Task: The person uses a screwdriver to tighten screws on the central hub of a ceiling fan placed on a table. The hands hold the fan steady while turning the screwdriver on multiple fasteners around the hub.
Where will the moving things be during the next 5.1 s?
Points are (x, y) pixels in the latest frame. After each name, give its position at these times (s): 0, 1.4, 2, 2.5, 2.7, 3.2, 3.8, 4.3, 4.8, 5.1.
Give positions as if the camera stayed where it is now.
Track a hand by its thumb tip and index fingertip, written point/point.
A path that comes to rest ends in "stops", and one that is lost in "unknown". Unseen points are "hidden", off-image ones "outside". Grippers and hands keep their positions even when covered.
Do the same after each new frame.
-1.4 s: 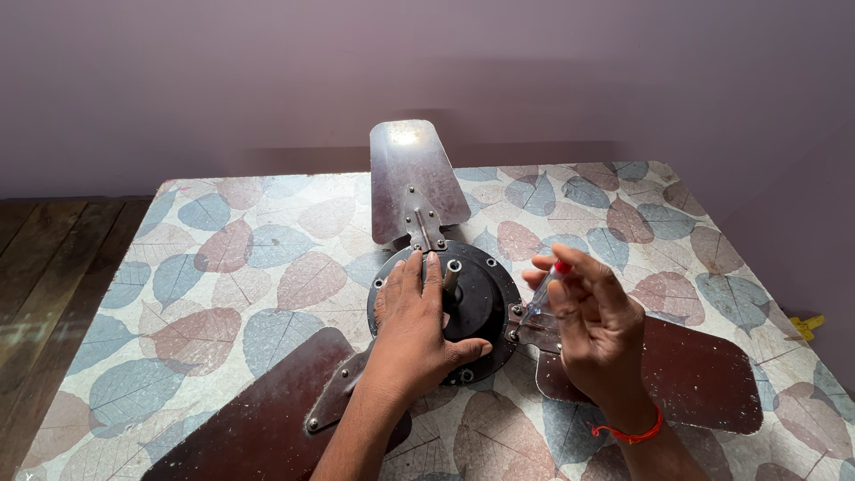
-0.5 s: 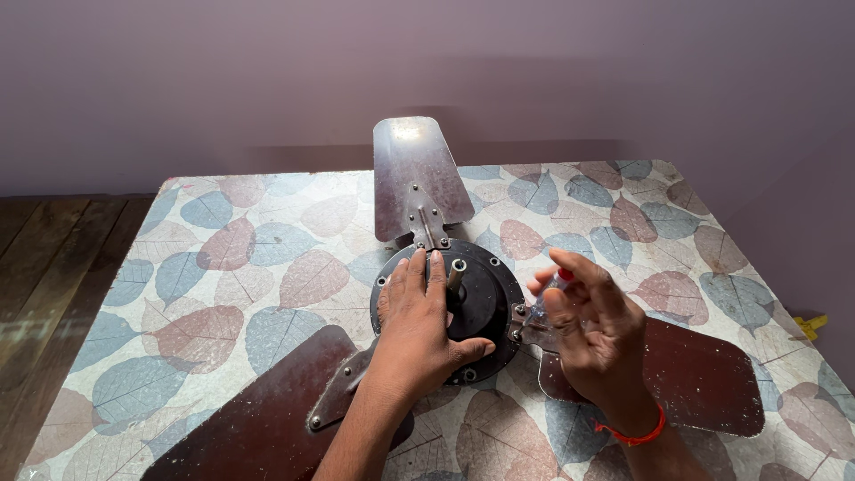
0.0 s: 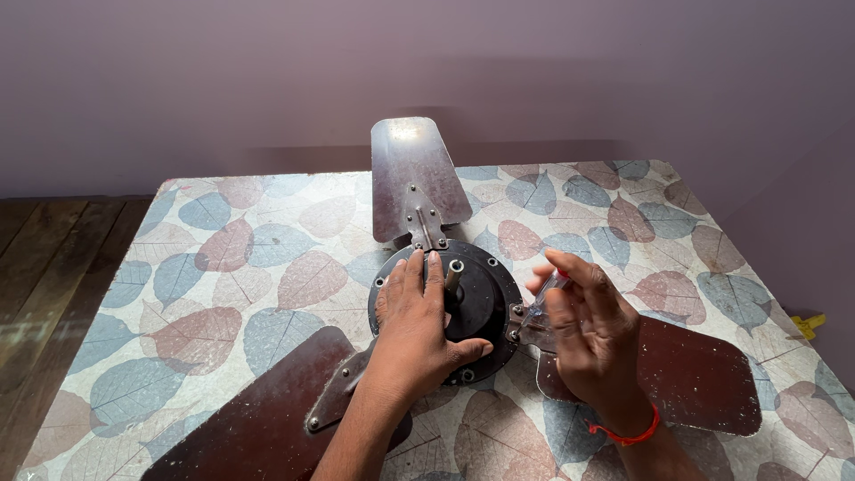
clear screwdriver with red cap: (540, 302) (538, 299) (538, 296) (540, 299) (536, 295) (539, 298) (544, 297) (563, 273) (549, 278) (550, 277)
left hand: (490, 355)/(430, 254) (491, 355)/(430, 254) (486, 351)/(427, 257) (501, 327)/(425, 255) stops
right hand: (549, 296)/(551, 258) (540, 295)/(551, 257) (543, 295)/(550, 252) (539, 292)/(554, 256) (543, 294)/(547, 255) (534, 294)/(552, 255) (540, 290)/(557, 247) (567, 272)/(595, 232) (555, 279)/(574, 233) (558, 276)/(572, 237)

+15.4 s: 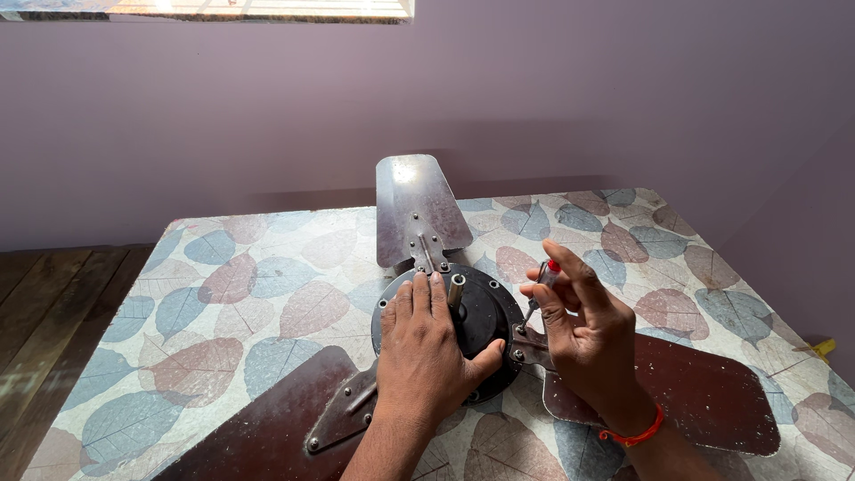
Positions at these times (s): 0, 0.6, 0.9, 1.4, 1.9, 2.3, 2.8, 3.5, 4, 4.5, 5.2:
clear screwdriver with red cap: (540, 291) (550, 302) (544, 306) (543, 307) (541, 301) (543, 304) (542, 306) (537, 310) stops
right hand: (533, 292)/(546, 244) (555, 289)/(566, 249) (547, 296)/(555, 254) (542, 290)/(553, 256) (547, 288)/(548, 254) (542, 287)/(551, 252) (536, 293)/(543, 253) (539, 302)/(540, 253) (533, 312)/(535, 259) (544, 309)/(538, 264) (545, 308)/(546, 265)

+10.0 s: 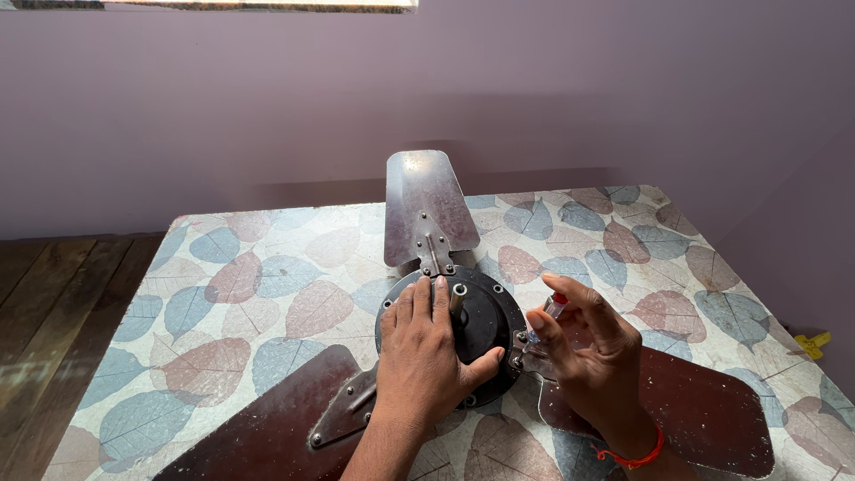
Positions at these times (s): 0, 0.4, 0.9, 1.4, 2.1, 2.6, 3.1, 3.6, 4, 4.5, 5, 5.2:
clear screwdriver with red cap: (541, 325) (541, 324) (556, 305) stops
right hand: (533, 316)/(546, 280) (546, 321)/(551, 276) (557, 301)/(581, 261) (556, 299)/(579, 259) (558, 299)/(567, 255) (547, 298)/(564, 253) (548, 296)/(564, 254) (552, 288)/(584, 263) (568, 290)/(588, 252) (563, 294)/(580, 255) (555, 294)/(571, 251) (557, 294)/(571, 253)

